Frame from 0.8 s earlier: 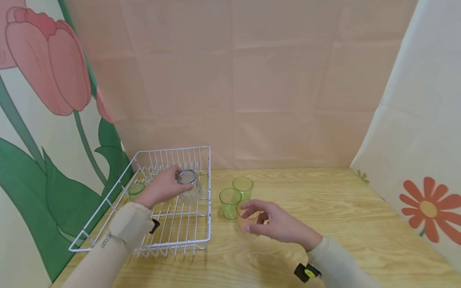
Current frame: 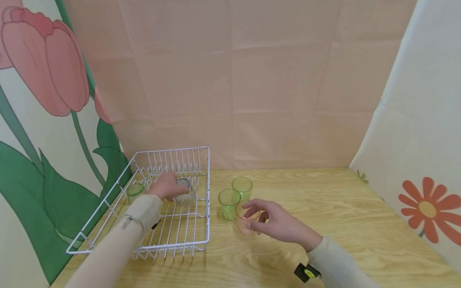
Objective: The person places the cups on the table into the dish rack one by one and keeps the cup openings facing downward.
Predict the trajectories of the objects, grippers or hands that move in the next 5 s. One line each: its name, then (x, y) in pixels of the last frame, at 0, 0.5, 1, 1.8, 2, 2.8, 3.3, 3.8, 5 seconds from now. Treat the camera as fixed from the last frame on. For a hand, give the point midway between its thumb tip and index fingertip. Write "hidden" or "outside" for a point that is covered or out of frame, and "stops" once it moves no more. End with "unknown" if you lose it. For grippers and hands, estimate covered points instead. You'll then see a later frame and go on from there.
clear pink cup: (247, 218) (247, 218) (247, 218) (247, 218) (247, 218) (247, 218) (247, 218) (248, 217) (246, 206)
left hand: (195, 189) (193, 191) (194, 193) (194, 188) (194, 185) (212, 192) (231, 209) (230, 211) (240, 205)
right hand: (256, 217) (255, 217) (255, 218) (255, 220) (256, 218) (268, 209) (268, 213) (271, 211) (266, 201)

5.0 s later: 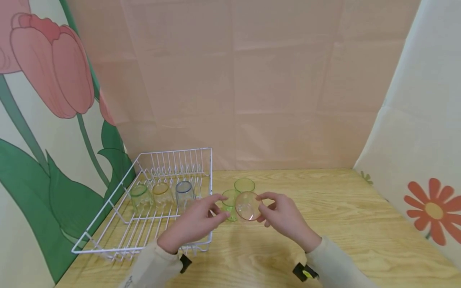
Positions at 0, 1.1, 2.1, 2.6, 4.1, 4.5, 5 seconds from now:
clear pink cup: (248, 206) (247, 207) (240, 199) (241, 192) (240, 194) (239, 195) (236, 198)
left hand: (242, 206) (250, 201) (246, 193) (247, 191) stops
right hand: (269, 202) (267, 195) (263, 197) (262, 190) (254, 189) (252, 190) (250, 193)

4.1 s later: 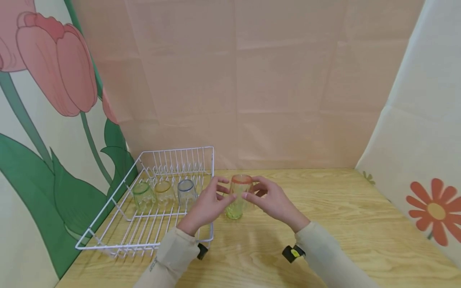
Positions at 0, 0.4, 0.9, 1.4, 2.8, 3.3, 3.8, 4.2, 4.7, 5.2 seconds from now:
clear pink cup: (241, 193) (240, 194) (237, 196) (235, 198) (174, 194) (149, 204) (141, 211) stops
left hand: (246, 188) (246, 184) (248, 187) (247, 189) (186, 187) (158, 199) (148, 205) (146, 209) (143, 212) (142, 204)
right hand: (255, 188) (253, 189) (251, 192) (249, 195) (259, 194) (265, 190) (271, 191) stops

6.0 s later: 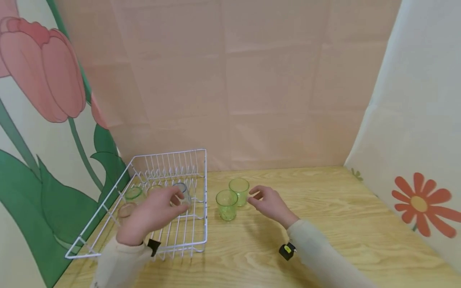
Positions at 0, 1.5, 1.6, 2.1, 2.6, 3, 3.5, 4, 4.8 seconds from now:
clear green cup: (227, 205) (229, 205) (231, 204) (233, 199) (231, 195) (230, 195) (229, 195) (232, 198) (231, 199)
left hand: (199, 204) (214, 180) (214, 179) (222, 184) (229, 187) (231, 192) (232, 192) (234, 192) (236, 191)
right hand: (261, 196) (251, 200) (252, 200) (255, 196) (252, 193) (251, 193) (250, 189) (251, 184) (249, 187)

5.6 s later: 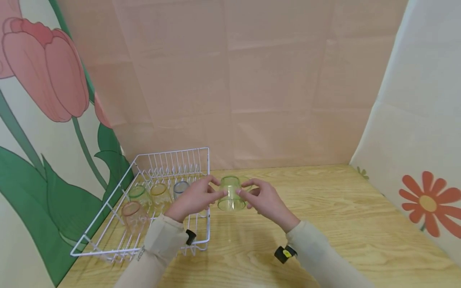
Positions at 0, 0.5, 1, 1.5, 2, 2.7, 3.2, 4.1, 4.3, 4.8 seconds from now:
clear green cup: (231, 194) (231, 192) (231, 193) (231, 194) (231, 195) (230, 196) (230, 196) (226, 202) (223, 199) (196, 191)
left hand: (236, 189) (236, 190) (236, 193) (237, 190) (238, 185) (239, 188) (239, 189) (240, 197) (235, 193) (206, 185)
right hand: (250, 189) (250, 188) (250, 189) (249, 190) (249, 192) (247, 193) (244, 197) (242, 205) (243, 204) (249, 201)

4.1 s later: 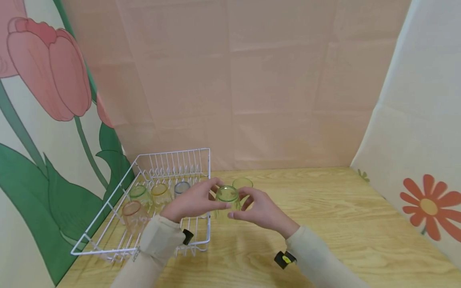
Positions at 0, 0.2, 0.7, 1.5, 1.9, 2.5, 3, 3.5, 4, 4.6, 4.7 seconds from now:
clear green cup: (227, 202) (224, 200) (197, 191) (168, 203) (167, 209) (164, 212) (159, 213) (160, 216) (160, 216) hidden hidden
left hand: (241, 198) (236, 194) (207, 185) (175, 201) (174, 209) (171, 210) (166, 212) (169, 207) (193, 198) (212, 198) (212, 198)
right hand: (242, 206) (244, 205) (250, 202) (251, 203) (251, 203) (251, 204) (251, 204) (255, 202) (263, 192) (263, 183) (263, 184)

